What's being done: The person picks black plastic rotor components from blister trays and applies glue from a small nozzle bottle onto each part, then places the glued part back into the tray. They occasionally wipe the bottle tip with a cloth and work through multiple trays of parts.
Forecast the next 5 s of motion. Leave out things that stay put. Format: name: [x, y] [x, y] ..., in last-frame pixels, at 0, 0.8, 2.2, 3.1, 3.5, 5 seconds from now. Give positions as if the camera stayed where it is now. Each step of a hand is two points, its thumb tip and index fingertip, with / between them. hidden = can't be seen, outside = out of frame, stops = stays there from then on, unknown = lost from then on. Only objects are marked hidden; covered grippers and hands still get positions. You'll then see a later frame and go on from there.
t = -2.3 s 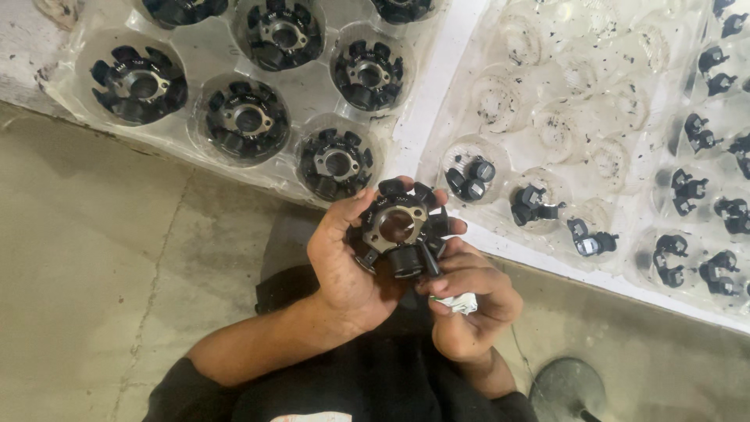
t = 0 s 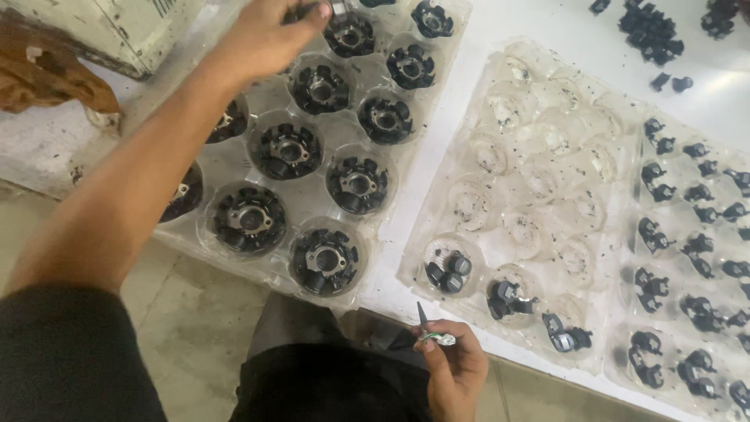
black rotor with metal hub: [319, 9] [333, 328] [357, 343] [370, 332] [376, 338] [360, 361]
thin black nozzle applicator with white wrapped end: [430, 331] [393, 413] [406, 421] [419, 409] [419, 408] outside
left hand: [327, 10]/[318, 13] [338, 376]/[373, 311] [366, 387]/[401, 334] [355, 316]/[392, 288] [362, 321]/[396, 295] [334, 363]/[377, 312]
right hand: [427, 341]/[432, 327] outside/[397, 408] outside/[403, 416] outside/[421, 406] [410, 407]/[421, 405] outside

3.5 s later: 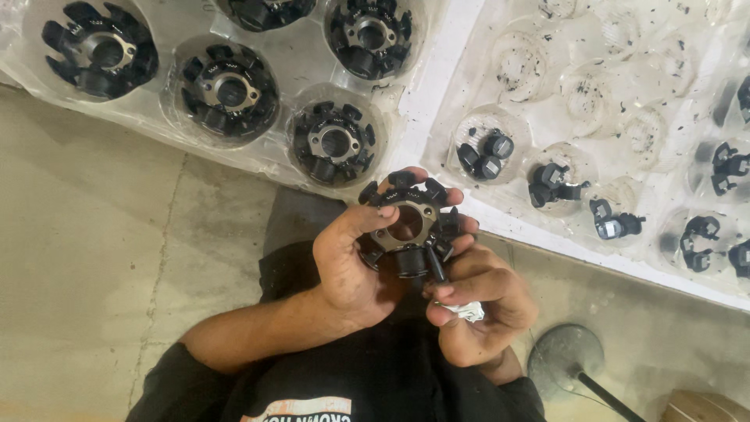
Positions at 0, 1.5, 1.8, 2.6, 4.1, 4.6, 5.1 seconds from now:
black rotor with metal hub: [407, 224] [389, 262] [388, 261] [404, 257] hidden outside outside
thin black nozzle applicator with white wrapped end: [449, 295] [431, 324] [429, 325] [430, 326] [419, 182] [416, 171] [415, 169]
left hand: [382, 206]/[424, 176] [350, 256]/[403, 193] [352, 255]/[401, 201] [349, 244]/[396, 197] unknown
right hand: [439, 295]/[452, 293] [413, 330]/[417, 322] [416, 325]/[416, 321] [420, 324]/[415, 319] [408, 178]/[416, 171] [409, 171]/[413, 165] [409, 168]/[410, 162]

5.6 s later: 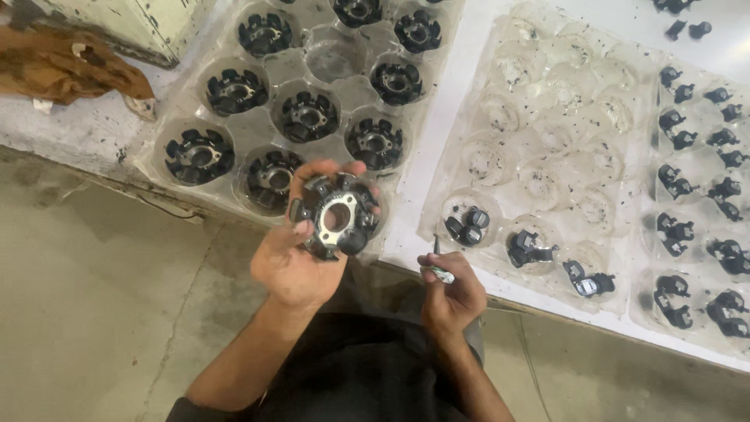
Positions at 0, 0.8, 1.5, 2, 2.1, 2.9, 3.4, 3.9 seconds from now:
black rotor with metal hub: [336, 217] [395, 273] [407, 257] [400, 253] [403, 257] [408, 268] [411, 271] [388, 206]
thin black nozzle applicator with white wrapped end: [438, 265] [435, 336] [439, 337] [465, 332] [457, 327] [455, 331] [457, 335] [479, 344]
left hand: [302, 226]/[335, 166] [394, 293]/[422, 260] [397, 269]/[425, 248] [364, 228]/[409, 219] [369, 231]/[412, 224] [387, 240]/[423, 238] [390, 243]/[428, 243] [353, 173]/[396, 177]
right hand: [431, 265]/[433, 256] [424, 335]/[425, 337] [437, 337]/[434, 340] [461, 339]/[468, 318] [454, 331]/[452, 318] [455, 337]/[442, 335] [455, 342]/[443, 343] [478, 348]/[473, 337]

